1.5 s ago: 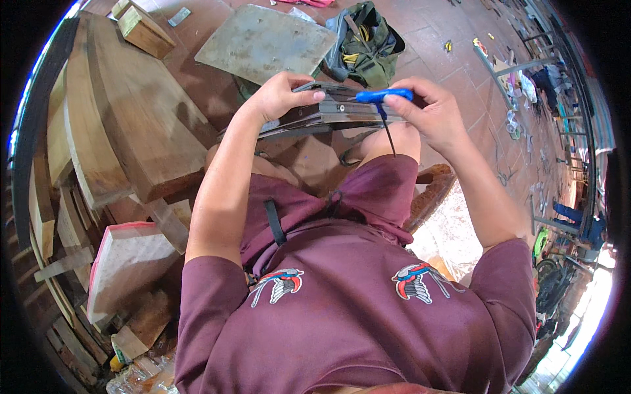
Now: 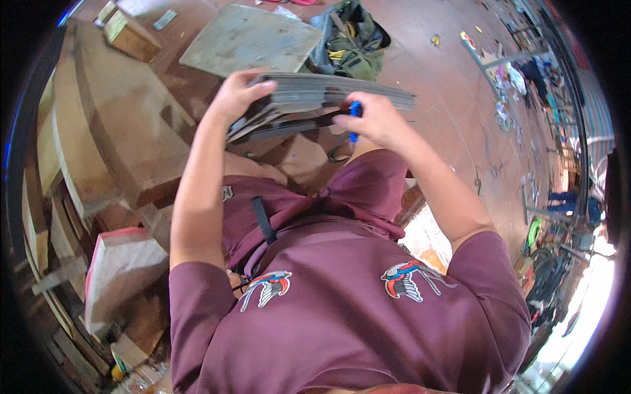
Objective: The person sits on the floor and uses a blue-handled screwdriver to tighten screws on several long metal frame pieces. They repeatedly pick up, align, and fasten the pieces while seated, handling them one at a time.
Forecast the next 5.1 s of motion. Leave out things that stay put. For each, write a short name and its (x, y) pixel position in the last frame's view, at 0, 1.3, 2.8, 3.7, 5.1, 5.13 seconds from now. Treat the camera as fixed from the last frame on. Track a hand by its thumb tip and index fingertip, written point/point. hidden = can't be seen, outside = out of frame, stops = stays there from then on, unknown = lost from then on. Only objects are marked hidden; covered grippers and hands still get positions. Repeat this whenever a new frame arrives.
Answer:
long dark metal frame piece: (315, 94) (252, 110) (255, 117) (251, 110) (255, 114) (255, 116)
blue T-handle screwdriver: (355, 120) (360, 103) (360, 110) (349, 101) (351, 81) (351, 82)
left hand: (270, 86)/(269, 78) (166, 112)/(157, 111) (298, 105)/(274, 104) (297, 96)/(272, 97) (285, 83)/(260, 88) (285, 83)/(260, 88)
right hand: (335, 123)/(345, 109) (352, 104)/(356, 107) (348, 109)/(352, 117) (339, 101)/(345, 99) (336, 88)/(346, 84) (337, 89)/(348, 84)

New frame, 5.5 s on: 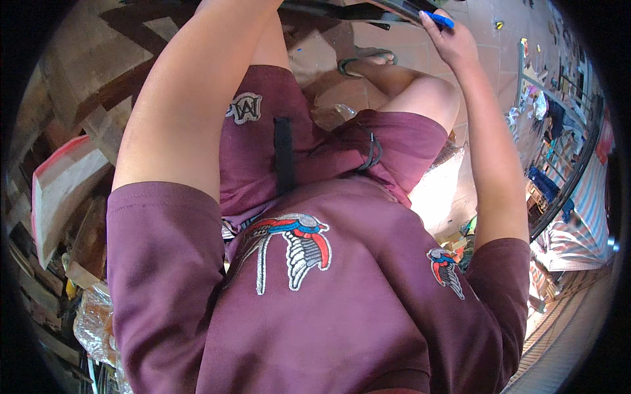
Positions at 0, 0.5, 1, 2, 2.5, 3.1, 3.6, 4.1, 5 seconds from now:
long dark metal frame piece: (301, 3) (296, 3) (387, 1) (395, 10) (398, 13) outside outside outside outside
blue T-handle screwdriver: (440, 20) (428, 27) (444, 21) (444, 17) (442, 15) (449, 19) (438, 10) (433, 23) (438, 13)
left hand: outside outside outside outside outside outside outside (433, 2)/outside (446, 13)/(443, 6)
right hand: (420, 16)/(430, 22) (414, 21)/(425, 22) (430, 8)/(423, 22) (429, 5)/(420, 20) (423, 5)/(421, 26) (423, 8)/(430, 21) (421, 14)/(432, 16) (429, 24)/(434, 16) (418, 7)/(418, 12)

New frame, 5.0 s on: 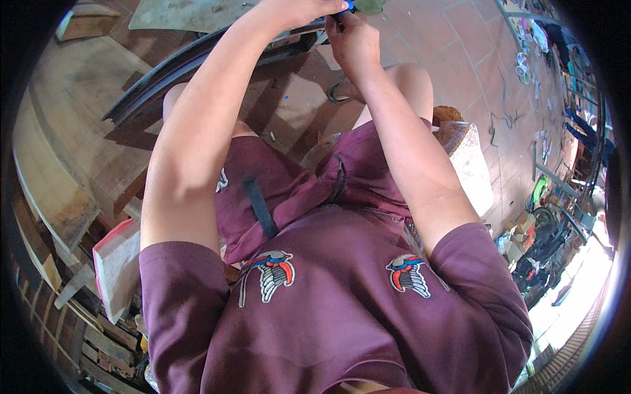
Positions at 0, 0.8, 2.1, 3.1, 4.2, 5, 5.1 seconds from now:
long dark metal frame piece: (205, 51) (230, 36) (230, 35) (232, 40) (235, 72) hidden hidden
blue T-handle screwdriver: (347, 7) (316, 10) (296, 20) (312, 21) (363, 3) (327, 53) (322, 56)
left hand: (341, 5)/outside (320, 17)/(318, 2) (310, 24)/(290, 18) (316, 42)/(311, 34) (209, 15)/(203, 28) (207, 13)/(197, 27) (205, 13)/(195, 27)
right hand: (324, 16)/(334, 18) (370, 65)/(379, 58) outside/(301, 1) (299, 18)/(318, 23) (345, 7)/(361, 24) outside/(337, 18) outside/(334, 19)

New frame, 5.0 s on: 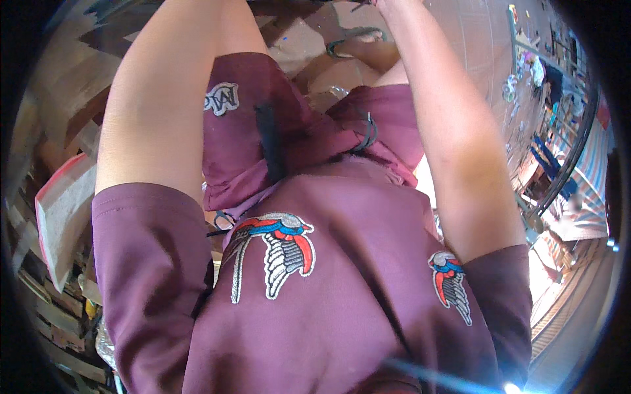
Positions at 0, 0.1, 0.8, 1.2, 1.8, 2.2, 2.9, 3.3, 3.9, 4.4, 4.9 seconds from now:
blue T-handle screwdriver: (359, 6) (353, 7) outside outside outside outside outside outside outside outside outside

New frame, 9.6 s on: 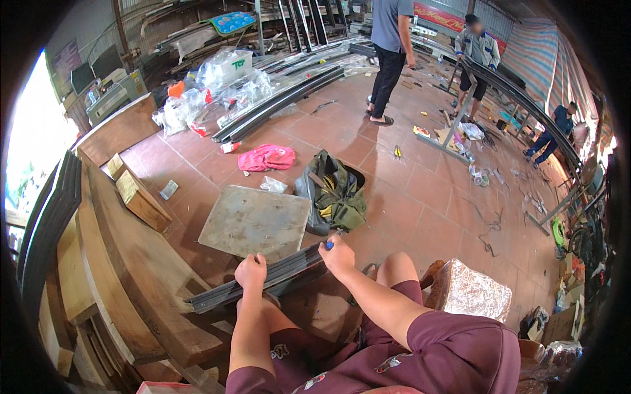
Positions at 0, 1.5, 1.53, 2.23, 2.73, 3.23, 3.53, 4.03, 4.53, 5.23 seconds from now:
long dark metal frame piece: (262, 277) (267, 281) (267, 281) (260, 278) (268, 277) (267, 279) (271, 275) (276, 274) (272, 277) (265, 280)
left hand: (259, 254)/(255, 263) (333, 253)/(329, 248) (333, 254)/(330, 249) (329, 255)/(322, 251) (333, 257)/(322, 251) (331, 248)/(318, 251) (335, 244)/(322, 247) (336, 246)/(323, 249) (332, 248)/(324, 247) (335, 244)/(328, 249)
right hand: (321, 244)/(331, 242) (336, 264)/(339, 259) (336, 265)/(339, 259) (337, 264)/(330, 235) (339, 260)/(331, 243) (338, 252)/(331, 243) (335, 247)/(333, 238) (362, 225)/(350, 227) (352, 214)/(347, 220) (305, 230)/(312, 232)

